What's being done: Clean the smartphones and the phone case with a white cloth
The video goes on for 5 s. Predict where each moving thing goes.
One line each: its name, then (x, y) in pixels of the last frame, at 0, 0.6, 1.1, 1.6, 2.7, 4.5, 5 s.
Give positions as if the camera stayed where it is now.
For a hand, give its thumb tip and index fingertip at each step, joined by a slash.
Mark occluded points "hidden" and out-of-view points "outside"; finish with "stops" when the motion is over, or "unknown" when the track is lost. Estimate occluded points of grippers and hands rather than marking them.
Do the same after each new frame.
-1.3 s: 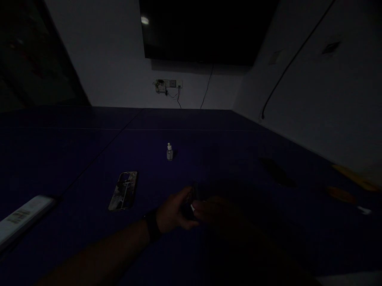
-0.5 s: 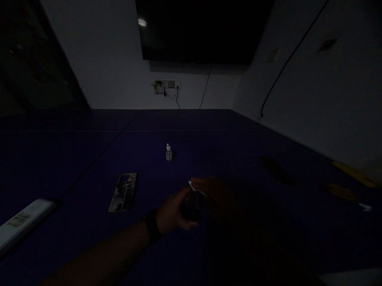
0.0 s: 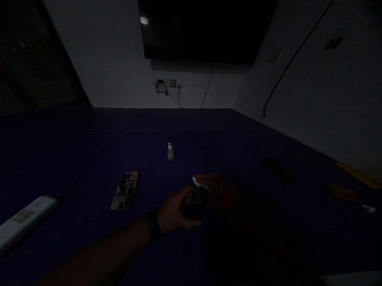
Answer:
blue smartphone: (194, 203) (194, 213) (194, 214) (195, 217) (195, 217) (195, 212) (194, 216)
small white cloth: (198, 183) (194, 183) (195, 188) (194, 198) (195, 190) (195, 214) (192, 210)
left hand: (203, 228)/(201, 193) (202, 221)/(193, 187) (201, 223)/(191, 189) (201, 223)/(192, 189) (197, 206)/(192, 190) (189, 195)/(192, 190) (190, 193)/(191, 190)
right hand: (206, 187)/(195, 181) (201, 188)/(189, 183) (202, 195)/(190, 188) (201, 200)/(190, 194) (199, 193)/(190, 189) (201, 223)/(191, 216) (202, 223)/(190, 216)

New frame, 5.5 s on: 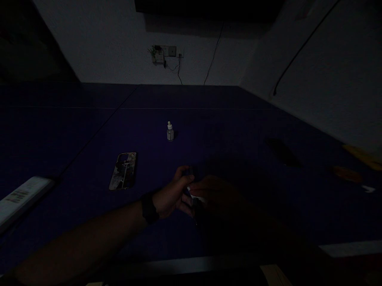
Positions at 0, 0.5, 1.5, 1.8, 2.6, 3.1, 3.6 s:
small white cloth: (194, 196) (193, 208) (191, 228) (190, 196) (195, 197) (195, 193) (197, 190)
left hand: (193, 175)/(193, 172) (194, 176)/(193, 172) (196, 178)/(194, 173) (195, 177)/(194, 174) (199, 181)/(196, 176) (187, 170)/(197, 176) (205, 201)/(198, 176)
right hand: (202, 208)/(190, 202) (206, 219)/(193, 213) (206, 229)/(189, 229) (201, 216)/(190, 209) (204, 213)/(192, 206) (204, 205)/(192, 199) (205, 193)/(195, 187)

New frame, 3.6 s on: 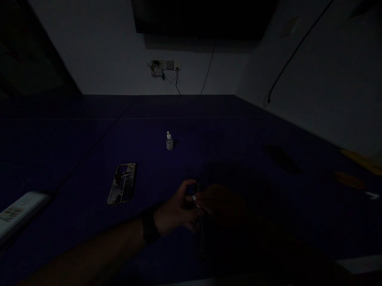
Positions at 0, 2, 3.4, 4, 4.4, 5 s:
blue smartphone: (199, 218) (204, 219) (194, 206) stops
small white cloth: (197, 202) (209, 227) hidden (224, 200) (196, 186) (195, 191)
left hand: (206, 213)/(198, 185) (211, 262)/(210, 195) (182, 217)/(194, 185) (184, 232)/(186, 173) (193, 249)/(185, 177) (192, 246)/(186, 180)
right hand: (206, 204)/(195, 198) (233, 225)/(215, 225) (196, 232)/(207, 216) (222, 202)/(218, 197) (202, 189)/(194, 187) (206, 191)/(192, 192)

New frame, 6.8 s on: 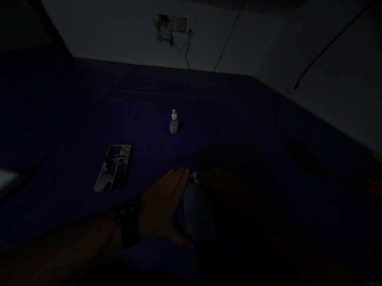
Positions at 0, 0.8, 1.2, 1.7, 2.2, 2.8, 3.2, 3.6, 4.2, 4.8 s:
small white cloth: (195, 177) (200, 178) (203, 191) (197, 191) (201, 198) (204, 194) (205, 208) (206, 213) (205, 190) (209, 207)
left hand: (195, 253)/(192, 173) (193, 250)/(190, 171) (194, 252)/(191, 172) (195, 251)/(191, 172) (194, 252)/(191, 172) (195, 250)/(191, 171) (194, 250)/(191, 173) (194, 247)/(191, 173) (193, 244)/(192, 174) (190, 240)/(192, 174)
right hand: (212, 186)/(198, 183) (210, 190)/(197, 184) (210, 196)/(199, 196) (208, 197)/(200, 200) (206, 198)/(200, 203) (209, 198)/(200, 200) (204, 204)/(198, 207) (204, 210)/(200, 212) (204, 199)/(201, 202) (207, 212)/(206, 216)

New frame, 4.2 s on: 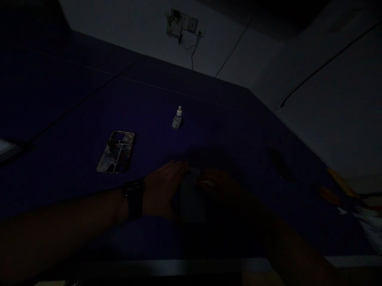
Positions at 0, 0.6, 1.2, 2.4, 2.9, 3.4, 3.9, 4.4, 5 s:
small white cloth: (200, 182) (202, 196) (206, 219) (187, 218) (189, 219) (190, 210) (195, 195) (195, 184) (192, 205)
left hand: (186, 225)/(190, 166) (183, 222)/(190, 167) (183, 222)/(191, 166) (184, 199)/(190, 165) (183, 218)/(190, 166) (184, 223)/(190, 167) stops
right hand: (198, 189)/(195, 192) (200, 200)/(198, 204) (202, 217)/(200, 220) (185, 218)/(177, 218) (189, 216)/(179, 215) (192, 209)/(186, 210) (191, 199)/(186, 199) (191, 192)/(186, 191) (191, 209)/(186, 210)

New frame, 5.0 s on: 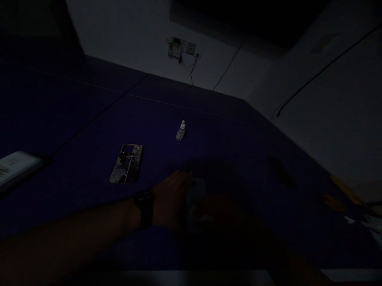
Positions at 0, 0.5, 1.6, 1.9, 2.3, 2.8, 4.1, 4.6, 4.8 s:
small white cloth: (198, 214) (196, 226) (207, 225) (207, 224) (212, 227) (211, 227) (191, 219) (191, 217) (194, 189)
right hand: (198, 218)/(193, 219) (195, 224)/(190, 224) (212, 230)/(202, 231) (212, 231)/(202, 230) (221, 233)/(212, 232) (215, 236)/(205, 232) (204, 248)/(188, 218) (208, 248)/(191, 215) (205, 223)/(192, 196)

